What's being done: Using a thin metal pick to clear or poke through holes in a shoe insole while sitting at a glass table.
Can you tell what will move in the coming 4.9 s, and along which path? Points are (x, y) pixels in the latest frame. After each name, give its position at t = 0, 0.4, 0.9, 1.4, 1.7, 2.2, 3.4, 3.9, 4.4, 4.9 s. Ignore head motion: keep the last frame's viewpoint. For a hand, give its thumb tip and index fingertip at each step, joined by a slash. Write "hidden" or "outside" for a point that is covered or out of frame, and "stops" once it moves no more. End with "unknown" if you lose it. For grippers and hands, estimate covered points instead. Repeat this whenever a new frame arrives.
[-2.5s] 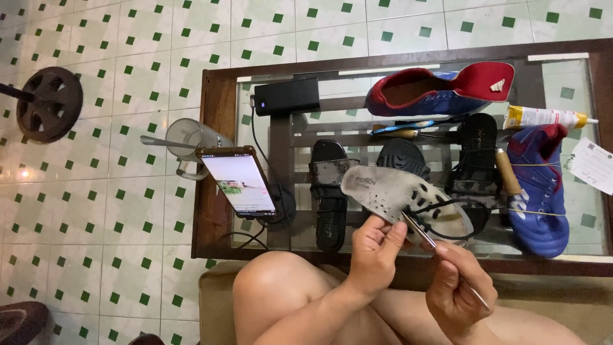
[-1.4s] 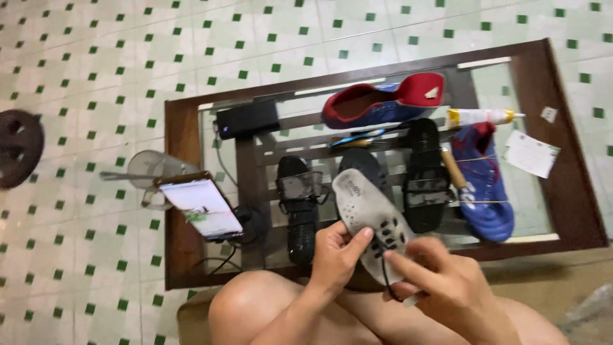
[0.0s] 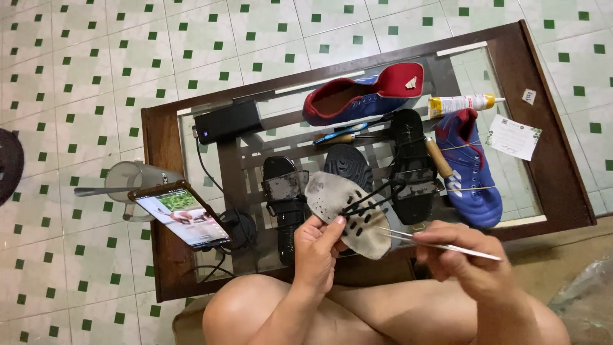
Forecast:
gray perforated insole with black lace: (347, 213) (355, 219) (359, 220) (360, 219) (360, 221) (360, 220) (359, 218) (359, 217) (358, 218) (356, 214)
thin metal tweezer pick: (441, 245) (412, 238) (412, 239) (413, 236) (414, 235) (412, 242) (410, 246) (410, 248) (414, 249) (414, 243)
left hand: (339, 221)/(345, 214) (342, 224)/(350, 216) (347, 226)/(355, 219) (350, 228)/(356, 220) (351, 231)/(359, 221) (355, 237)/(361, 221) (355, 238)/(359, 222) (359, 241)/(363, 222) (357, 241)/(360, 225) (354, 244)/(353, 211)
right hand: (445, 254)/(420, 235) (411, 244)/(396, 232) (412, 243)/(396, 232) (415, 240)/(397, 232) (414, 238)/(398, 232) (405, 245)/(396, 237) (402, 249)/(396, 241) (403, 248)/(397, 241) (409, 249)/(403, 246) (411, 245)/(402, 241)

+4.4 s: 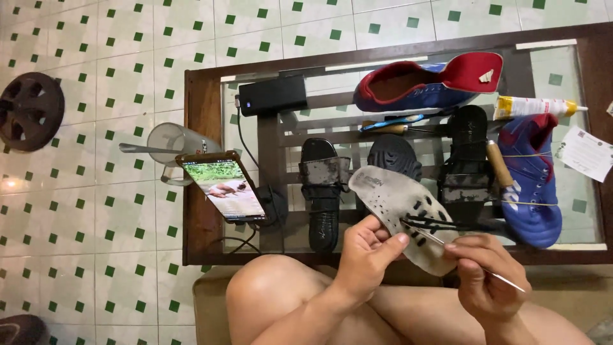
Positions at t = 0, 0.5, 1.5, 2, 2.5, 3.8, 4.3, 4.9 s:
gray perforated insole with black lace: (406, 215) (405, 209) (430, 205) (430, 208) (428, 207) (410, 212) stops
thin metal tweezer pick: (464, 256) (464, 249) (492, 231) (492, 233) (491, 231) (471, 249) (472, 253) (468, 253)
left hand: (402, 239)/(407, 222) (400, 241)/(402, 206) (221, 200)/(203, 169) (186, 185)/(206, 167) (201, 187)/(206, 169) (404, 226)/(408, 227) stops
right hand: (458, 255)/(451, 251) (462, 251)/(449, 245) (500, 233)/(488, 225) (498, 232)/(484, 223) (497, 230)/(483, 223) (463, 246)/(454, 240) (469, 252)/(459, 246) (462, 251)/(454, 244)

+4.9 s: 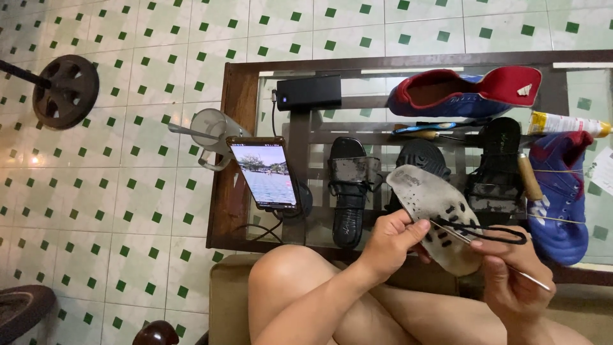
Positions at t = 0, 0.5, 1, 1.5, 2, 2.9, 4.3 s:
right hand: (484, 254)/(477, 246) (484, 254)/(473, 248) (489, 256)/(478, 247) (489, 255)/(477, 251) (494, 259)/(480, 252) (490, 260)/(480, 249) (491, 267)/(483, 257)

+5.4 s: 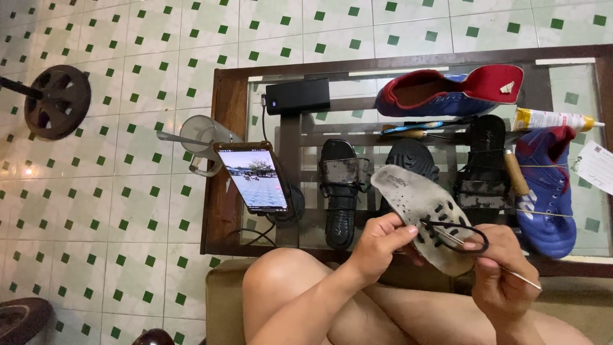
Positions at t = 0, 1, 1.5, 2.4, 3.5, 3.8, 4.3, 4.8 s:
right hand: (475, 254)/(466, 247) (477, 258)/(469, 252) (457, 252)/(461, 242) (465, 246)/(465, 240) (465, 244)/(462, 239) (460, 244)/(460, 239) (464, 243)/(464, 239) (468, 244)/(468, 239)

